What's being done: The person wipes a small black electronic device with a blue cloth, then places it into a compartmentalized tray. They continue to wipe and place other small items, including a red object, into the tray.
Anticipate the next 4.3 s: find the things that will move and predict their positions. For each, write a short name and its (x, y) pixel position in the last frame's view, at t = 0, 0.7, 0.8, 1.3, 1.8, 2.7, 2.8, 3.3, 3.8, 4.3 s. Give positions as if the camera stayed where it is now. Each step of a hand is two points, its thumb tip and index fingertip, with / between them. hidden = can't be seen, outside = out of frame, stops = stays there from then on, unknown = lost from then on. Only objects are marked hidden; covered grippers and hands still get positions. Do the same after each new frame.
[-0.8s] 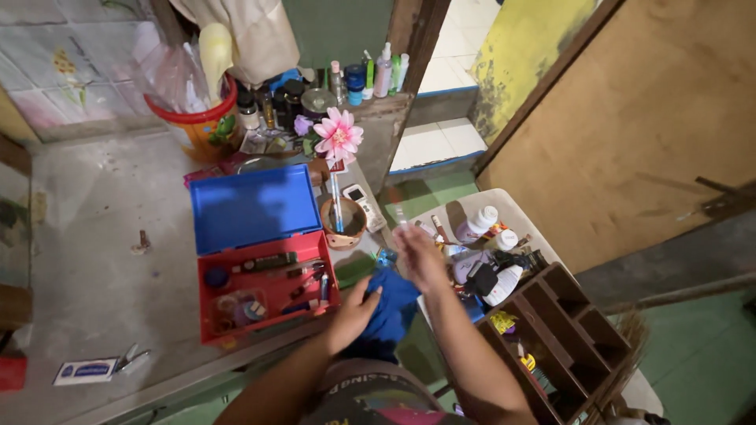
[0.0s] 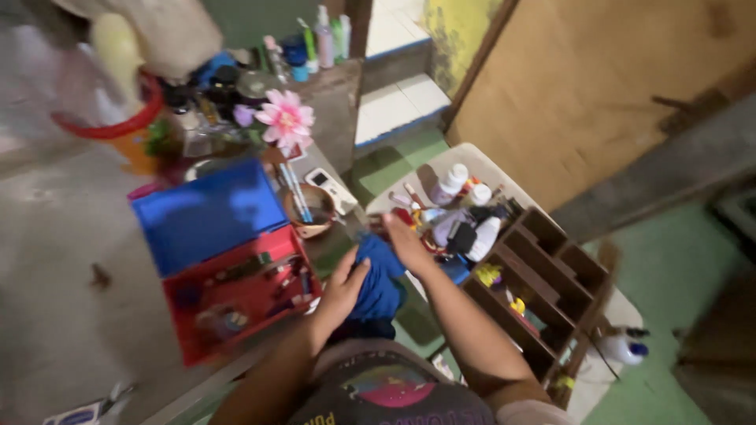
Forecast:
blue cloth: (377, 281) (498, 321) (496, 322) (447, 316) (418, 332) (469, 314) (477, 311) (490, 319) (492, 311) (494, 327)
red and green combs: hidden (568, 307) (568, 307) (568, 307) (551, 295) (602, 283) (603, 284) (580, 280) (629, 278) (646, 357)
left hand: (367, 258)/(364, 243) (453, 318)/(456, 310) (450, 310)/(455, 300) (474, 343)/(479, 306) (407, 304)/(413, 298) (472, 287)/(464, 283) (487, 287)/(473, 281) (516, 308)/(506, 290) (502, 302)/(496, 286) (514, 318)/(509, 302)
right hand: (379, 215)/(373, 214) (532, 319)/(518, 304) (547, 323)/(523, 321) (531, 314)/(532, 319) (526, 324)/(521, 319) (554, 313)/(548, 302) (552, 314)/(547, 302) (517, 310)/(513, 293) (549, 311)/(551, 297) (586, 378)/(592, 372)

